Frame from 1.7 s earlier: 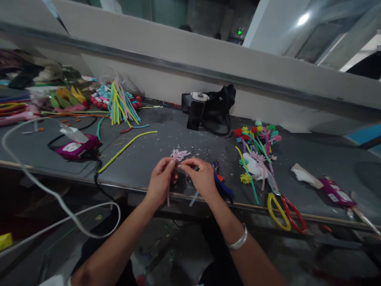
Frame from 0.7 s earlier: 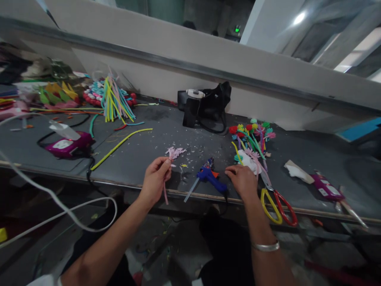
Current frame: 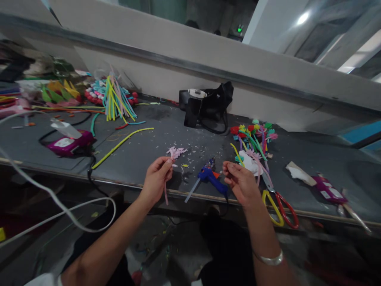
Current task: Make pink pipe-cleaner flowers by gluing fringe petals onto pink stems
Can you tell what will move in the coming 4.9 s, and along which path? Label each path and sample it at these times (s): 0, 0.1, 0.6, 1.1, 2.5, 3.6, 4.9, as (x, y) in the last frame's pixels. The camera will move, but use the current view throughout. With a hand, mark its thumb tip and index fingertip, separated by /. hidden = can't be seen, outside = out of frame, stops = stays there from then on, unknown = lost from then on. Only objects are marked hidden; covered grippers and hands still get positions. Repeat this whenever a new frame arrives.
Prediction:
pink pipe-cleaner flower with stem: (171, 161) (171, 162) (173, 162) (181, 166) (186, 171) (185, 169) (188, 173)
left hand: (174, 161)/(174, 163) (174, 161)/(174, 163) (176, 161)/(176, 164) (181, 167)/(182, 170) (187, 173)/(187, 177) (185, 172)/(185, 177) (188, 174)/(188, 180)
right hand: (227, 165)/(224, 165) (226, 166)/(223, 165) (200, 174)/(199, 169) (185, 175)/(183, 175) (195, 171)/(193, 173) (203, 168)/(201, 165) (197, 171)/(194, 174)

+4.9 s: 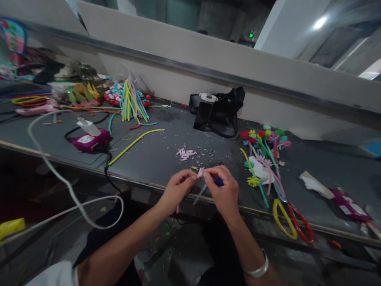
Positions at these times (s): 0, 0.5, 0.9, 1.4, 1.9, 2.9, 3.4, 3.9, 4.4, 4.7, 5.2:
pink pipe-cleaner flower with stem: (199, 174) (192, 169) (188, 166) (185, 166) (185, 165) (187, 166) (188, 165) (188, 166) (188, 166) (188, 166) (182, 162)
blue hot glue gun: (217, 180) (214, 178) (216, 178) (236, 171) (224, 182) (215, 184) (215, 184) (215, 182) (216, 182) (219, 182) (223, 176)
left hand: (199, 175)/(198, 181) (192, 170)/(193, 175) (188, 167)/(190, 173) (185, 167)/(187, 169) (185, 166)/(186, 169) (187, 168)/(188, 171) (188, 168)/(189, 171) (187, 168)/(189, 172) (187, 168)/(189, 172) (187, 168)/(188, 173) (182, 164)/(184, 168)
right hand: (207, 173)/(205, 176) (220, 178)/(221, 167) (220, 184)/(221, 174) (245, 174)/(235, 169) (223, 180)/(214, 179) (209, 187)/(208, 195) (209, 187)/(206, 189) (209, 186)/(207, 191) (209, 186)/(206, 186) (211, 184)/(210, 190) (218, 177)/(227, 177)

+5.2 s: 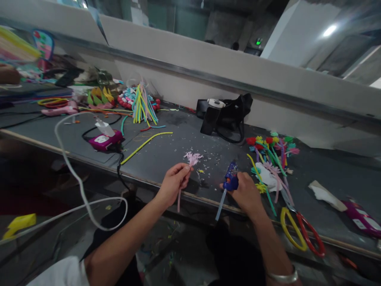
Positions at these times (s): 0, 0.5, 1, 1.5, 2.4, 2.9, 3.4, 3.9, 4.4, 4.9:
pink pipe-cleaner flower with stem: (191, 164) (189, 163) (190, 163) (191, 164) (198, 170) (199, 170) (199, 169) (198, 169) (199, 170) (190, 165)
blue hot glue gun: (231, 180) (227, 178) (235, 188) stops
small pink petal piece: hidden hidden (199, 156) (209, 161) (201, 168) (202, 167) (201, 167) (203, 167) (203, 169) hidden
left hand: (191, 166)/(192, 171) (189, 165)/(191, 169) (190, 165)/(191, 169) (192, 165)/(193, 170) (199, 171)/(198, 176) (199, 172)/(199, 176) (199, 172)/(199, 176) (197, 171)/(197, 173) (198, 173)/(199, 174) (191, 167)/(191, 172)
right hand: (225, 181)/(233, 182) (229, 181)/(234, 175) (201, 157)/(199, 157) (212, 162)/(209, 161) (203, 170)/(204, 168) (204, 169)/(204, 168) (205, 168)/(204, 168) (207, 172)/(205, 167) (206, 172)/(206, 171) (225, 174)/(226, 166)

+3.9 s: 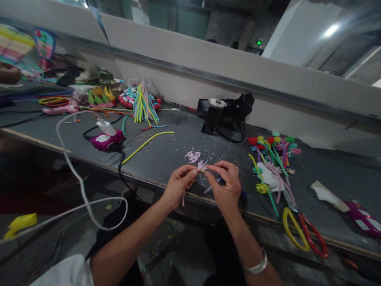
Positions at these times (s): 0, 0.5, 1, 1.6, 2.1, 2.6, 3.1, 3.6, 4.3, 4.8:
pink pipe-cleaner flower with stem: (200, 168) (201, 170) (192, 164) (189, 164) (189, 163) (190, 164) (192, 165) stops
blue hot glue gun: (225, 180) (225, 180) (225, 180) (228, 179) (241, 172) (227, 180) (218, 182) stops
left hand: (199, 170)/(199, 172) (200, 172)/(201, 174) (193, 166)/(193, 171) (189, 169)/(189, 170) (189, 168)/(188, 170) (191, 167)/(189, 171) (193, 169)/(191, 173) stops
right hand: (209, 171)/(207, 166) (208, 171)/(208, 170) (227, 173)/(228, 165) (232, 185)/(236, 178) (245, 179)/(244, 178) (229, 186)/(220, 182) (212, 190)/(210, 185) stops

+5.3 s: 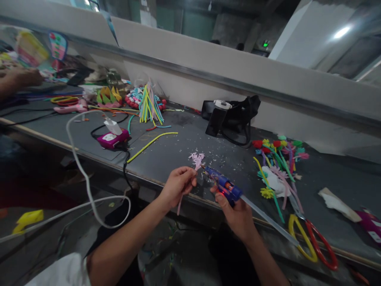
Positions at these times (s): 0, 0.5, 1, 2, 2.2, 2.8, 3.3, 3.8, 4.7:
pink pipe-cleaner flower with stem: (196, 168) (199, 169) (192, 162) (191, 162) (190, 161) (191, 161) (197, 164) (211, 174) (214, 178)
blue hot glue gun: (226, 188) (234, 183) (228, 177) (224, 189) stops
small pink petal piece: hidden hidden hidden hidden (199, 156) (200, 155) (211, 161) (218, 177) (219, 177)
left hand: (197, 172)/(196, 176) (200, 173)/(198, 177) (194, 165)/(191, 168) (192, 164)/(190, 168) (192, 164)/(189, 168) (192, 164)/(189, 168) (197, 167)/(195, 171) (212, 175)/(208, 180) (214, 181)/(212, 185)
right hand: (218, 194)/(214, 190) (224, 190)/(218, 186) (225, 182)/(229, 175) (211, 156)/(208, 153) (201, 156)/(199, 157) (202, 156)/(201, 158) (216, 161)/(211, 160) (223, 179)/(227, 165) (223, 181)/(225, 166)

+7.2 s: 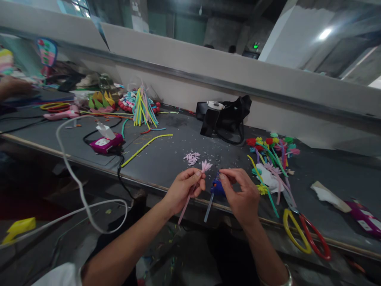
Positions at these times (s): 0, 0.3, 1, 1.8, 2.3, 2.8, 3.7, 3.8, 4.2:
pink pipe-cleaner flower with stem: (203, 170) (201, 169) (198, 166) (196, 165) (197, 167) (197, 166) (195, 165) (192, 164) (185, 161)
blue hot glue gun: (218, 187) (218, 187) (222, 188) (230, 187) (229, 184) (228, 184) (226, 189) (225, 189) (228, 194)
left hand: (203, 172)/(205, 177) (201, 170)/(202, 176) (199, 169)/(198, 173) (197, 170)/(197, 173) (198, 170)/(198, 174) (198, 170)/(198, 174) (195, 169)/(196, 173) (194, 168)/(195, 172) (185, 162)/(186, 166)
right hand: (224, 176)/(220, 173) (220, 177)/(217, 175) (224, 194)/(226, 183) (228, 189)/(219, 186) (225, 188)/(217, 192) (224, 189)/(217, 195) (220, 199)/(221, 189) (220, 199)/(225, 188) (229, 201)/(230, 194)

